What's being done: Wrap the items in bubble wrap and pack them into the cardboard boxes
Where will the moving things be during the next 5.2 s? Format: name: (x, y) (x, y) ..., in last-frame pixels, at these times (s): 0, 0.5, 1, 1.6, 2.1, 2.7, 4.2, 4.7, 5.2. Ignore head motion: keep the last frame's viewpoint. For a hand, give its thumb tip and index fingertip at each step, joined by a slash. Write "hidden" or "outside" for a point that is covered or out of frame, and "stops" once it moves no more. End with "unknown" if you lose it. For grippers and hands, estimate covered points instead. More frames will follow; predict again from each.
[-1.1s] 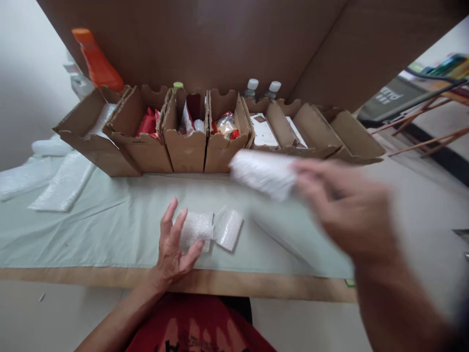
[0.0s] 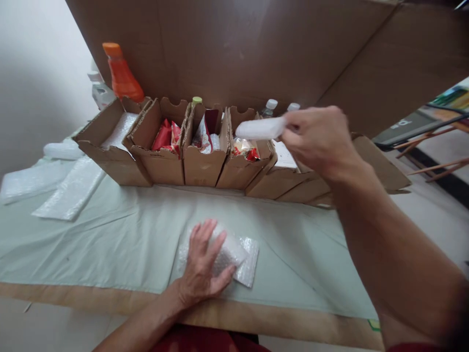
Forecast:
folded bubble wrap piece: (227, 252) (227, 259) (227, 261) (225, 266) (225, 266) (225, 266) hidden hidden hidden
folded bubble wrap piece: (261, 128) (230, 248) (230, 247) (232, 245) (232, 245) hidden hidden hidden hidden
wide folded bubble wrap sheet: (121, 131) (121, 131) (121, 131) (121, 131) (121, 131) (121, 131) (205, 244) (218, 251) (136, 232)
left hand: (228, 262)/(227, 235) (225, 253)/(228, 240) (224, 253)/(227, 237) (209, 244)/(215, 230) (211, 246)/(215, 230) (199, 250)/(194, 227) (175, 269)/(164, 234) (209, 252)/(188, 219) (130, 233)/(114, 214)
right hand: (272, 137)/(270, 143) (227, 148)/(228, 148) (214, 131)/(216, 130) (195, 161)/(200, 167) unknown

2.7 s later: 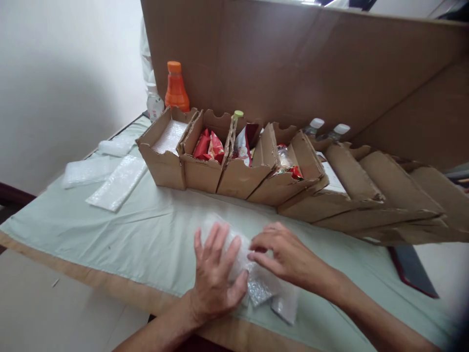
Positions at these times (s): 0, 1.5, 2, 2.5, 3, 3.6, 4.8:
wide folded bubble wrap sheet: (170, 136) (237, 250) (239, 257) (190, 227) (122, 179) (124, 177) (121, 175)
left hand: (236, 267)/(238, 243) (215, 284)/(205, 244) (242, 271)/(221, 231) (172, 238)/(156, 214) (96, 184)/(77, 172) (107, 191)/(93, 178) (251, 291)/(259, 267)
right hand: (253, 237)/(255, 246) (268, 318)/(248, 295) (280, 294)/(284, 257) (186, 257)/(199, 214) (113, 182)/(126, 152) (112, 186)/(122, 161) (275, 338)/(264, 316)

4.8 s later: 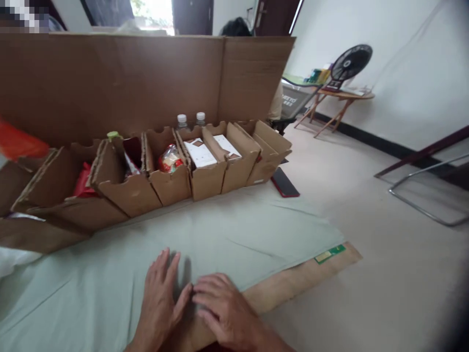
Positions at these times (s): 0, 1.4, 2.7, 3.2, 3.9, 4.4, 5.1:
cardboard bin with red and pink snack packets: (268, 151) (260, 153) (267, 204) (243, 186) stops
long bubble wrap strip: hidden hidden hidden hidden outside outside (32, 321)
left hand: (183, 281)/(180, 256) (199, 278)/(198, 258) (247, 259)/(227, 224) (216, 220)/(206, 197) (130, 324)/(141, 290) outside (115, 341)/(112, 318)
right hand: (201, 306)/(190, 295) (277, 161)/(271, 163) (303, 200)/(287, 198) (256, 204)/(260, 195) (180, 292)/(173, 276) (123, 309)/(109, 306) (109, 294)/(119, 277)

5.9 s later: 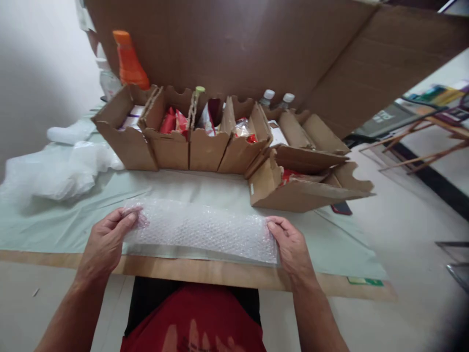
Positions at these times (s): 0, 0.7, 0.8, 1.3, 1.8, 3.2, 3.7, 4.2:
long bubble wrap strip: (202, 231) (231, 230) (227, 230) (231, 228) (232, 234) (222, 220) (220, 219) (224, 223)
left hand: (137, 212)/(140, 208) (188, 219)/(184, 200) (208, 226)/(209, 207) (174, 226)/(171, 209) (170, 221)/(167, 218) (201, 241)/(205, 222) (202, 241)/(204, 227) (202, 251)/(207, 243)
right hand: (268, 222)/(265, 222) (263, 224)/(259, 213) (232, 228)/(227, 211) (271, 234)/(275, 221) (271, 234)/(269, 235) (242, 261)/(238, 251) (228, 255)/(221, 250) (225, 251)/(220, 244)

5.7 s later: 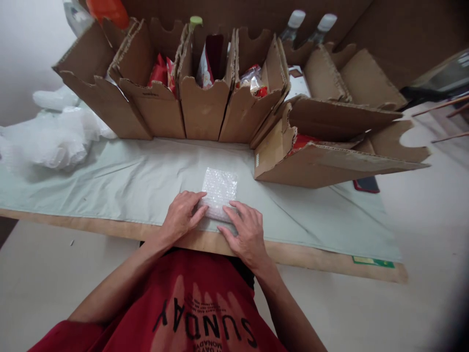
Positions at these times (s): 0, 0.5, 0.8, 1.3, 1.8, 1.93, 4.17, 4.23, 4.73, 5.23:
cardboard bin with red and pink snack packets: (333, 145) (333, 145) (333, 145) (333, 145) (333, 145) (333, 145) (208, 177) (209, 159) (224, 183) (276, 189)
long bubble wrap strip: (219, 195) (217, 204) (215, 199) (224, 219) (278, 243) (353, 241) (209, 178) stops
left hand: (203, 205)/(207, 195) (205, 213)/(211, 203) (203, 201)/(203, 188) (225, 230)/(226, 215) (264, 239)/(267, 225) (289, 203)/(304, 177) (196, 195)/(191, 194) (193, 185)/(186, 185) (190, 201)/(186, 208) (241, 197)/(236, 177)
right hand: (221, 221)/(221, 205) (225, 217)/(222, 204) (223, 214)/(222, 202) (237, 229)/(233, 208) (280, 245)/(277, 229) (327, 245)/(326, 229) unknown

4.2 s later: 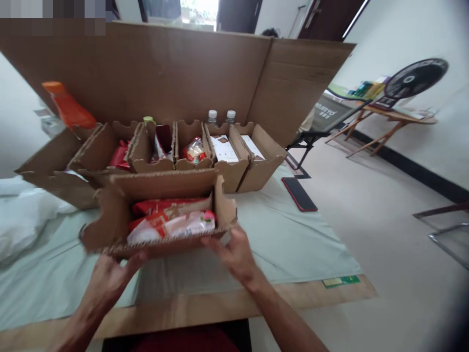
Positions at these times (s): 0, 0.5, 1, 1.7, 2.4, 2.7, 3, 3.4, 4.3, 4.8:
cardboard bin with red and pink snack packets: (163, 215) (177, 236) (227, 229) (258, 245) (324, 210) (319, 200) (305, 179) (298, 168) (291, 160) (292, 158)
left hand: (146, 245)/(144, 245) (138, 266)/(139, 273) (191, 246)/(190, 226) (218, 246)/(216, 232) (242, 254)/(249, 236) (241, 253)/(249, 239) (242, 253)/(249, 242) (243, 254)/(251, 244) (247, 253)/(256, 245) (248, 252)/(255, 243)
right hand: (203, 232)/(205, 221) (214, 261)/(213, 267) (242, 265)/(247, 259) (276, 285)/(319, 245) (307, 230)/(387, 242) (301, 215)/(370, 231) (290, 194)/(345, 191) (280, 185)/(326, 177) (276, 178)/(313, 166) (275, 174)/(313, 162)

